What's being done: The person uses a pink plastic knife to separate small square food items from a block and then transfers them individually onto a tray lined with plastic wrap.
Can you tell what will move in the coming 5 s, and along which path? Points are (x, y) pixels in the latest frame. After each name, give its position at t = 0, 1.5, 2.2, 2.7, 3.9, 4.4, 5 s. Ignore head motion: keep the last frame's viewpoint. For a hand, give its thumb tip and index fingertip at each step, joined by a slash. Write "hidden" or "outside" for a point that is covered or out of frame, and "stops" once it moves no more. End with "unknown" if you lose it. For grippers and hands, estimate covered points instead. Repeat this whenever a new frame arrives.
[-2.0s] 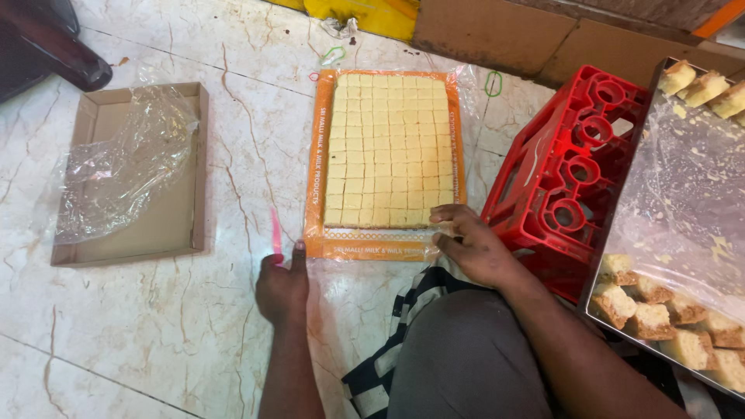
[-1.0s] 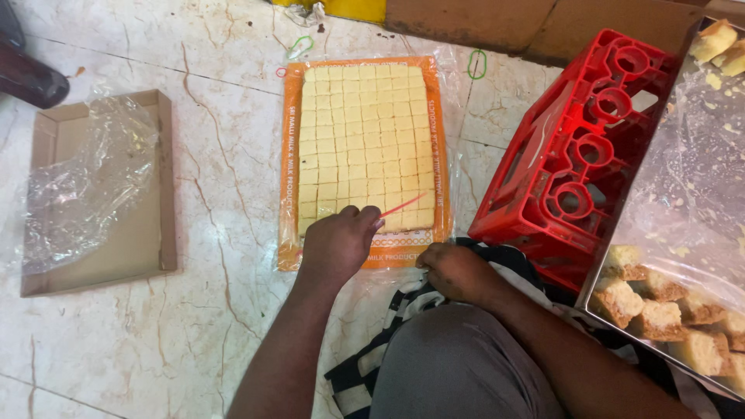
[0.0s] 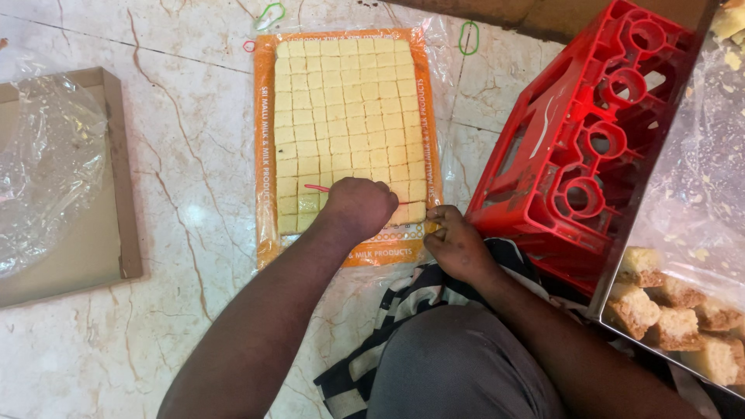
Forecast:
pink plastic knife: (359, 196) (274, 206) (247, 209) (227, 212) (377, 234) (327, 268) (381, 247)
small square yellow sweet: (417, 212) (417, 212) (417, 212) (417, 212) (416, 207) (415, 209) (398, 218)
small square yellow sweet: (400, 214) (400, 214) (400, 214) (400, 214) (399, 210) (397, 212) (380, 218)
left hand: (374, 210)/(375, 210) (298, 219)/(301, 216) (268, 218)/(271, 217) (251, 218)/(253, 217) (384, 248)/(378, 252) (322, 262)/(326, 263) (386, 271)/(372, 260)

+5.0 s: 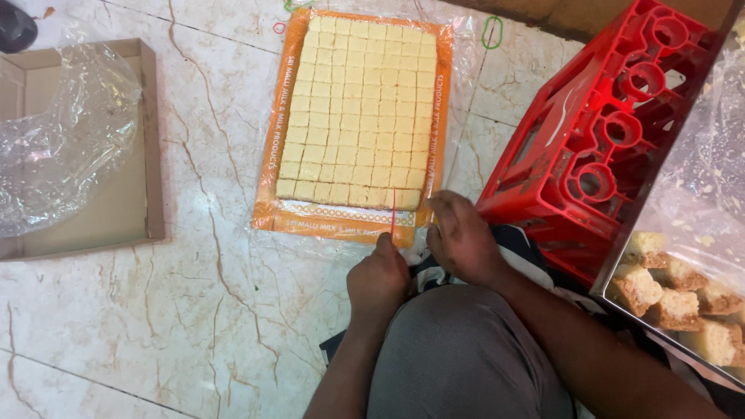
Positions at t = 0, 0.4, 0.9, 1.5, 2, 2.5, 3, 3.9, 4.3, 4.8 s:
pink plastic knife: (392, 227) (397, 222) (398, 224) (398, 223) (399, 226) (404, 230) (382, 254) (294, 240) (693, 1) outside
small square yellow sweet: (411, 199) (410, 199) (410, 199) (413, 199) (409, 201) (417, 204) (419, 206) (458, 221) outside outside
left hand: (395, 250)/(383, 239) (402, 250)/(392, 245) (404, 252)/(393, 243) (398, 249)/(392, 246) (394, 249)/(390, 245) (400, 254)/(395, 247) (384, 272)/(378, 258) (313, 250)/(301, 232) (685, 101)/(670, 34) (636, 47)/(620, 7)
right hand: (432, 231)/(433, 200) (424, 232)/(430, 193) (425, 232)/(430, 190) (425, 230)/(427, 191) (424, 229)/(423, 192) (420, 220)/(431, 189) (415, 218)/(423, 191) (455, 247)/(443, 198) outside outside

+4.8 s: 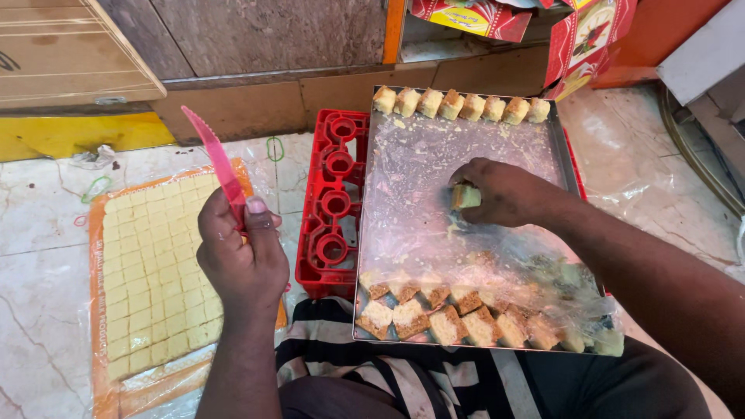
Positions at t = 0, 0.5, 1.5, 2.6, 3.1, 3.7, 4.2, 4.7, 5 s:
pink plastic knife: (231, 186) (249, 192) (254, 192) (250, 192) (251, 185) stops
small square yellow sweet: (467, 197) (474, 190) (477, 189) (470, 151) (405, 114) (397, 121) stops
left hand: (261, 206)/(239, 190) (272, 207)/(255, 193) (276, 205)/(257, 192) (271, 202)/(251, 190) (273, 197)/(254, 184) stops
right hand: (468, 218)/(455, 184) (483, 192)/(483, 155) (477, 211)/(473, 177) (467, 167)/(475, 140) (395, 127)/(413, 109) (389, 135)/(403, 114) (390, 140)/(405, 106) (390, 138)/(410, 111) (385, 132)/(406, 118)

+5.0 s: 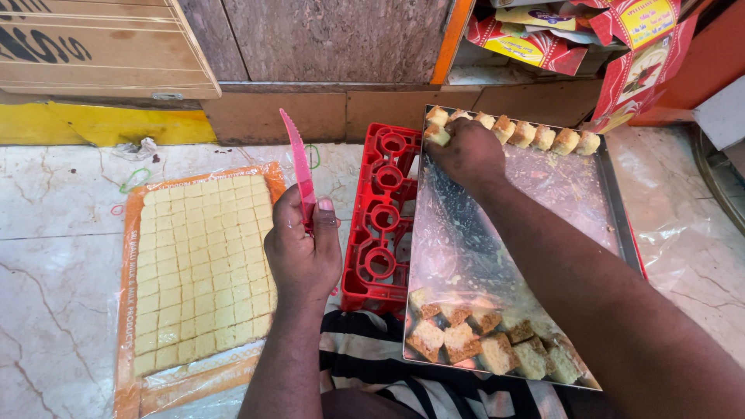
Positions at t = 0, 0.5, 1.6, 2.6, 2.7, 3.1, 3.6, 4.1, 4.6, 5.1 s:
pink plastic knife: (305, 189) (304, 187) (300, 189) (252, 368) (255, 363) (260, 361) (259, 361) (265, 357) (261, 360) (262, 375)
small square yellow sweet: (436, 136) (439, 154) stops
small square yellow sweet: (261, 326) (261, 326) (261, 326) (261, 326) (261, 326) (261, 326) (261, 326) (261, 336) (259, 338) (275, 333)
left hand: (328, 203)/(308, 188) (326, 203)/(308, 190) (322, 204)/(306, 192) (260, 394)/(253, 391) (264, 390)/(257, 390) (269, 389)/(260, 385) (269, 388)/(260, 387) (268, 387)/(266, 382) (266, 389)/(261, 386) (263, 400)/(258, 395)
right hand: (429, 148)/(449, 137) (454, 159)/(465, 140) (458, 164)/(462, 151) (297, 358)/(292, 343) (304, 362)/(300, 345) (298, 357)/(295, 339) (293, 369)/(290, 344) (290, 371)/(286, 343) (297, 362)/(292, 345) (288, 355)/(287, 320)

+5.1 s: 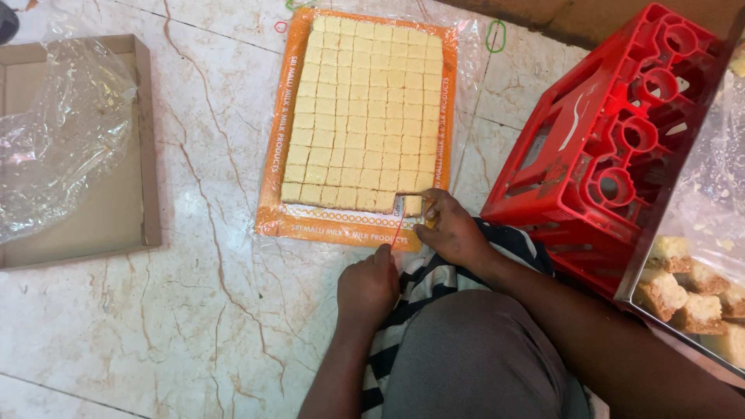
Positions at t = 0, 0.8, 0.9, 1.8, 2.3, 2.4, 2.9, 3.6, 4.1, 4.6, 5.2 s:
pink plastic knife: (395, 239) (361, 246) (362, 247) (361, 246) (363, 247) (364, 246) (364, 248) (358, 235) (429, 155) (704, 12) (664, 10)
small square yellow sweet: (413, 205) (417, 225) (417, 224) (422, 219) (427, 219) (427, 217) (425, 218) (448, 262) outside outside outside
left hand: (392, 261)/(386, 255) (369, 257)/(366, 252) (369, 257)/(365, 251) (370, 256)/(363, 249) (373, 257)/(364, 249) (373, 256)/(364, 249) (374, 258)/(364, 250) (369, 247)/(359, 242) (450, 164)/(430, 153) (719, 31)/(698, 24) (685, 20)/(666, 15)
right hand: (417, 231)/(425, 197) (412, 240)/(419, 205) (411, 240)/(426, 199) (416, 232)/(421, 205) (429, 227)/(433, 200) (426, 234)/(430, 203) (421, 237)/(424, 201) (456, 292)/(449, 230) outside outside outside

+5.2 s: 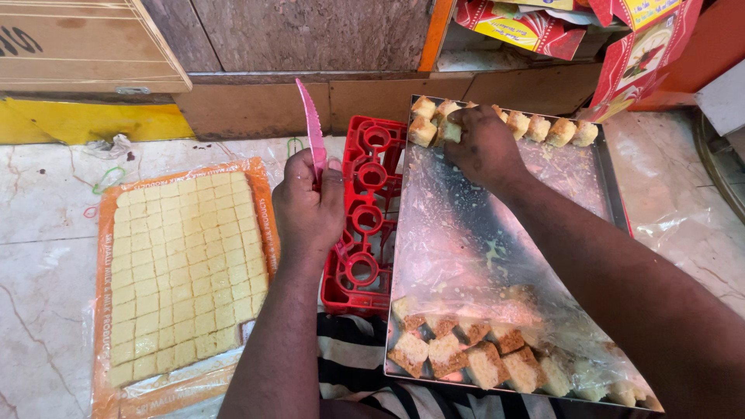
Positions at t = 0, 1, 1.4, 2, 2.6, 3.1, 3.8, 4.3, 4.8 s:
pink plastic knife: (319, 161) (318, 161) (316, 160) (315, 160) (317, 161) (180, 187) (209, 376) (219, 368) (225, 366)
small square yellow sweet: (449, 133) (443, 130) (442, 130) (443, 132) (447, 131) (434, 147) (434, 147) hidden hidden
left hand: (335, 163)/(324, 161) (334, 163)/(322, 160) (332, 163)/(320, 159) (331, 162)/(319, 161) (332, 162)/(321, 159) (193, 191)/(198, 188) (215, 405)/(203, 392) (228, 395)/(214, 388) (230, 395)/(227, 391)
right hand: (450, 148)/(456, 119) (447, 147)/(462, 118) (448, 145)/(464, 121) (443, 148)/(463, 122) (439, 146)/(466, 118) (429, 112)/(447, 97) (251, 355)/(254, 337) (260, 367)/(262, 340) (261, 377)/(261, 336)

